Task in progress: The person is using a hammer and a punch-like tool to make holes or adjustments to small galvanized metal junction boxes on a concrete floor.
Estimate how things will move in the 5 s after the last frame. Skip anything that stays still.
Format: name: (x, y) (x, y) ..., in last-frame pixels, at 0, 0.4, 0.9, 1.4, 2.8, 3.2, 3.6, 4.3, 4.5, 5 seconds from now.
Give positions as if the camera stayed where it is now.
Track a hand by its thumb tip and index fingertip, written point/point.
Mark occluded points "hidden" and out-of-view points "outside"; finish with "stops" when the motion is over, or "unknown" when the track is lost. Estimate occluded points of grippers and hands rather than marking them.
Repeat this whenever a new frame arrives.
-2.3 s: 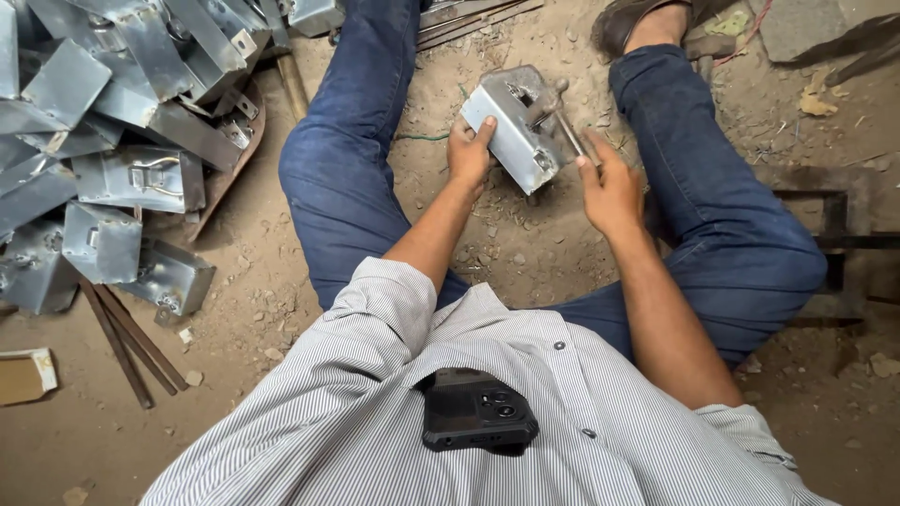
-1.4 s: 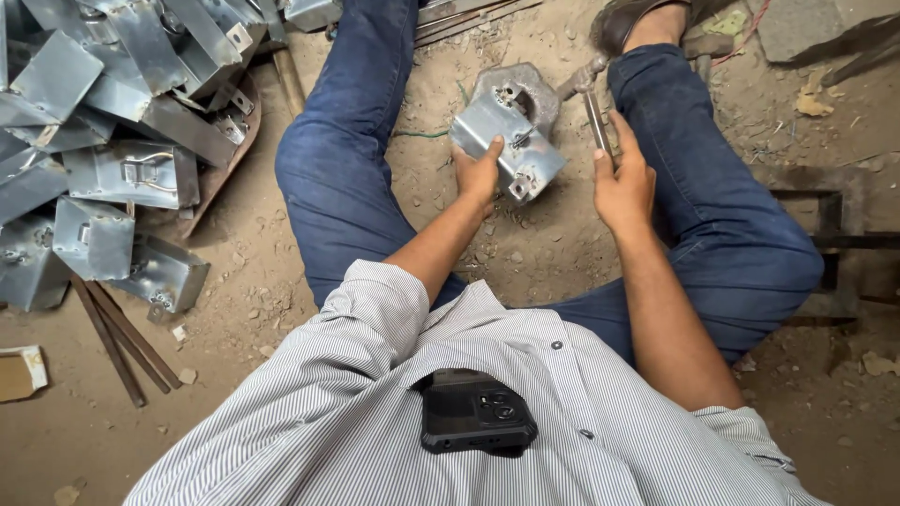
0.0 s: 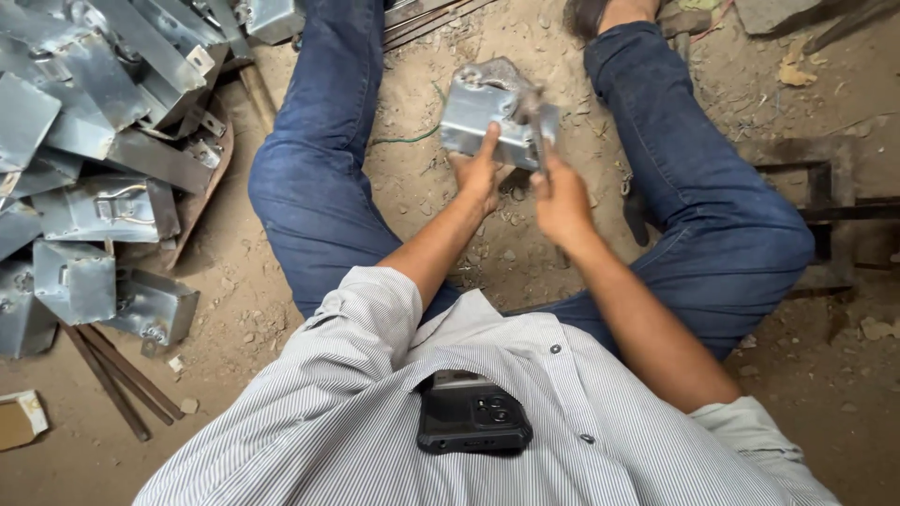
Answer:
ball-peen hammer: (537, 135) (543, 130) (529, 130) (529, 129) (518, 118) (525, 114) (574, 91) (526, 125) (554, 102) (544, 109)
left hand: (495, 126)/(469, 140) (488, 125)/(477, 132) (483, 127)/(467, 131) (481, 128)/(467, 133) (506, 136)/(494, 142) (507, 131)/(489, 138) (486, 121)/(475, 128) (476, 123)/(470, 132) (475, 124)/(470, 136) (474, 123)/(464, 146)
right hand: (542, 171)/(549, 141) (539, 168)/(547, 126) (531, 163)/(537, 127) (532, 162)/(537, 124) (531, 155)/(527, 118) (536, 152)/(536, 115) (570, 145)/(586, 101) (537, 164)/(541, 139) (551, 147)/(557, 113) (542, 155)/(547, 115)

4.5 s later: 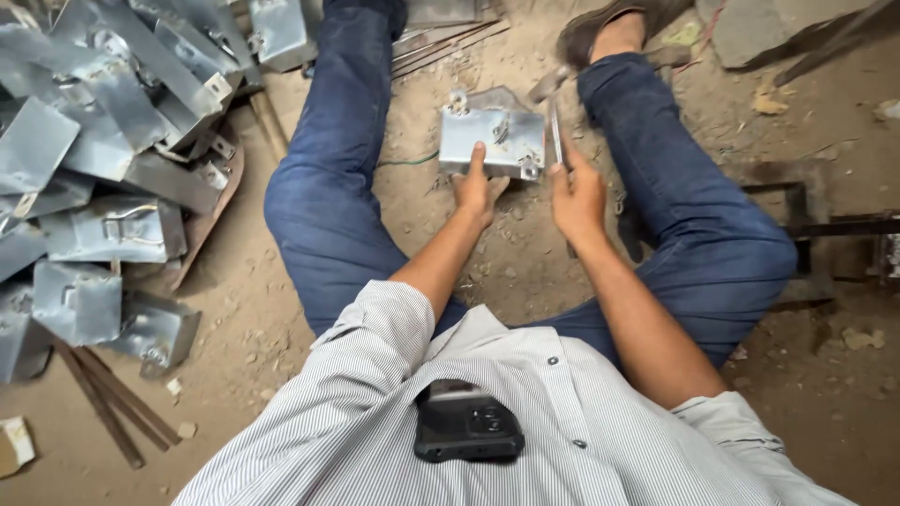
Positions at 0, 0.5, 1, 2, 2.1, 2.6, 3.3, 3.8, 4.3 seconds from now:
galvanized metal box with tabs: (491, 142) (490, 142) (489, 141) (484, 139) (488, 140) (484, 144) (466, 120) (467, 121) (468, 127)
ball-peen hammer: (555, 126) (546, 133) (568, 114) (577, 114) (577, 115) (568, 121) (585, 112) (539, 138) (557, 132)
left hand: (478, 146)/(472, 157) (477, 145)/(466, 167) (477, 146)/(471, 161) (461, 135)/(437, 140) (459, 119)/(415, 99) (470, 125)/(433, 145) (444, 119)/(426, 121) (443, 125)/(428, 124) (444, 130)/(435, 126)
right hand: (553, 169)/(558, 136) (544, 176)/(549, 138) (561, 163)/(574, 124) (565, 157)/(585, 123) (564, 157)/(578, 131) (569, 155)/(568, 144) (581, 146)/(577, 144) (546, 154)/(548, 176) (556, 150)/(555, 176)

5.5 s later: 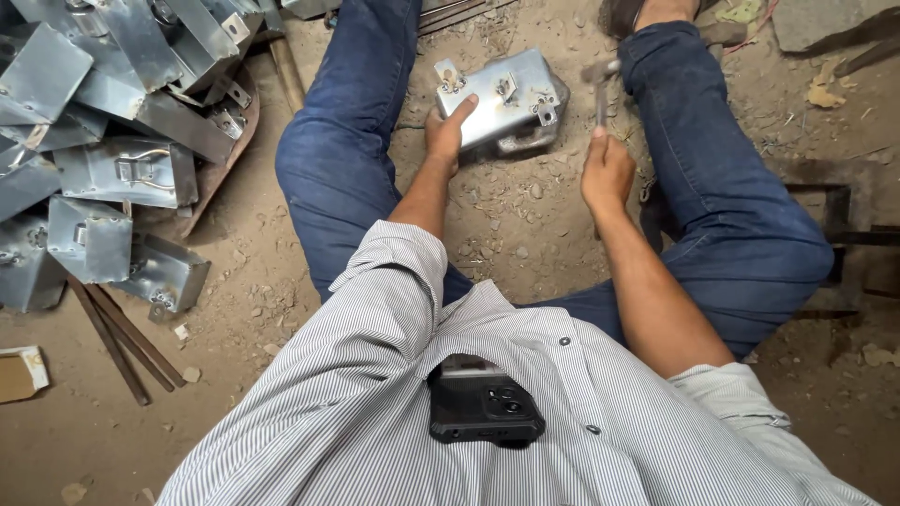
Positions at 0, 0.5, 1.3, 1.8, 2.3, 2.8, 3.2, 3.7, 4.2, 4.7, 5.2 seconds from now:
ball-peen hammer: (600, 104) (598, 105) (582, 102) (564, 118) (560, 122) (595, 108) (581, 107) (596, 110) (579, 124) (576, 115) (575, 123)
right hand: (596, 127)/(588, 155) (589, 129)/(581, 146) (577, 131)/(570, 158) (582, 136)/(574, 149) (568, 144)/(567, 166) (589, 135)/(579, 165) (580, 136)/(580, 160) (583, 139)/(585, 152) (577, 145)/(579, 162) stops

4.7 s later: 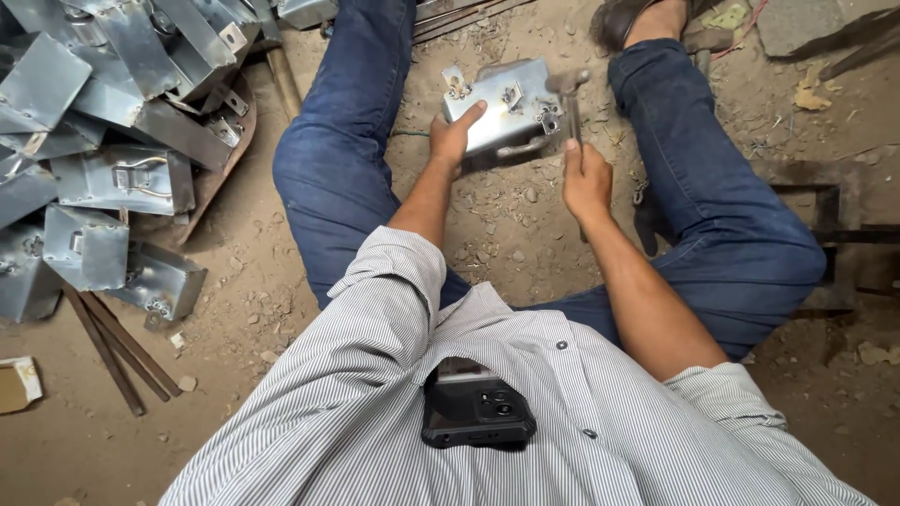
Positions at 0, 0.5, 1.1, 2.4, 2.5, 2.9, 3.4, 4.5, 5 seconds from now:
galvanized metal box with tabs: (501, 105) (499, 109) (530, 108) (524, 134) (525, 129) (535, 128) (533, 128) (531, 128) (515, 127)
ball-peen hammer: (572, 117) (571, 125) (612, 92) (509, 137) (516, 121) (530, 99) (530, 103) (597, 78) (617, 72)
left hand: (482, 105)/(469, 107) (484, 106)/(472, 104) (511, 102)/(492, 93) (482, 137)/(468, 120) (482, 131)/(467, 119) (491, 127)/(479, 122) (492, 124)/(474, 116) (490, 116)/(469, 123) (470, 104)/(460, 129)
right hand: (570, 142)/(568, 164) (569, 148)/(573, 167) (609, 119)/(593, 146) (522, 163)/(526, 163) (526, 152)/(528, 145) (535, 140)/(534, 133) (535, 145)/(534, 134) (594, 121)/(594, 112) (603, 117)/(606, 107)

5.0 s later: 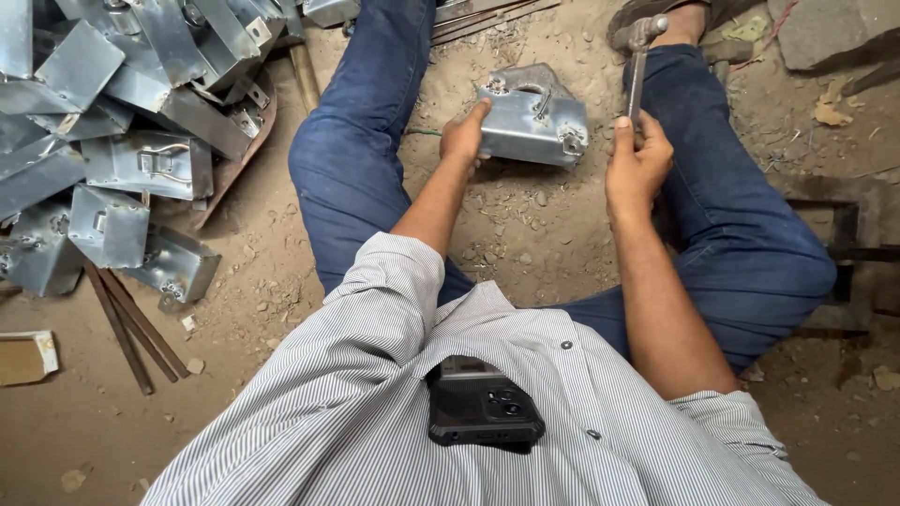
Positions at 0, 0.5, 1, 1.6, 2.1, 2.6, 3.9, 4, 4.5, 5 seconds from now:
galvanized metal box with tabs: (532, 126) (534, 124) (543, 120) (502, 89) (502, 89) (501, 91) (535, 68) (535, 64) (521, 53) (522, 60)
ball-peen hammer: (637, 73) (621, 77) (624, 76) (625, 72) (571, 100) (573, 106) (648, 102) (641, 109) (704, 116) (682, 116)
left hand: (487, 101)/(476, 127) (488, 98)/(482, 124) (509, 102)/(506, 108) (516, 83)/(477, 67) (513, 82)/(474, 65) (521, 79)/(475, 65) (480, 119)/(487, 68) (474, 120)/(483, 65) (439, 115)/(484, 53) (437, 117)/(488, 55)
right hand: (621, 118)/(625, 108) (610, 121)/(616, 112) (613, 120)/(617, 110) (613, 117)/(618, 108) (571, 135)/(563, 126) (577, 138)/(561, 136) (651, 133)/(619, 146) (652, 138)/(618, 150) (703, 145)/(659, 152) (684, 144)/(644, 155)

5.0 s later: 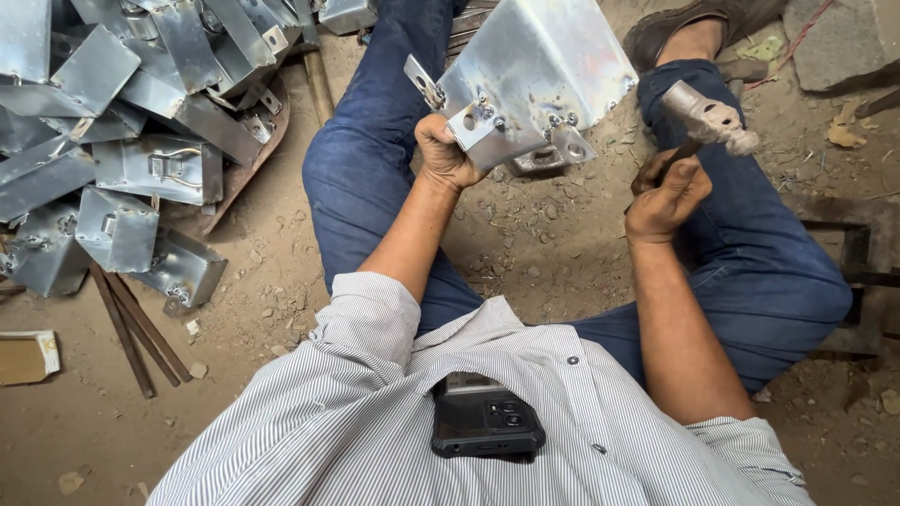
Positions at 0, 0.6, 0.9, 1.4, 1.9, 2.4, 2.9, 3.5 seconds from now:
galvanized metal box with tabs: (534, 79) (545, 85) (548, 87) (550, 84) (535, 56) (526, 54) (539, 54) (547, 53)
ball-peen hammer: (693, 138) (696, 131) (693, 130) (691, 129) (682, 132) (678, 135) (631, 126) (697, 138)
left hand: (449, 133)/(501, 73) (456, 138)/(505, 78) (458, 138)/(507, 83) (465, 136)/(513, 79) (489, 110)/(515, 80) (508, 119)/(488, 76) (525, 133)/(497, 94) (532, 130)/(505, 97)
right hand: (695, 166)/(654, 174) (696, 159)/(654, 176) (693, 159)/(651, 176) (691, 159)/(648, 176) (684, 158)/(646, 177) (682, 161)/(644, 177) (632, 160)/(603, 177) (642, 158)/(614, 167)

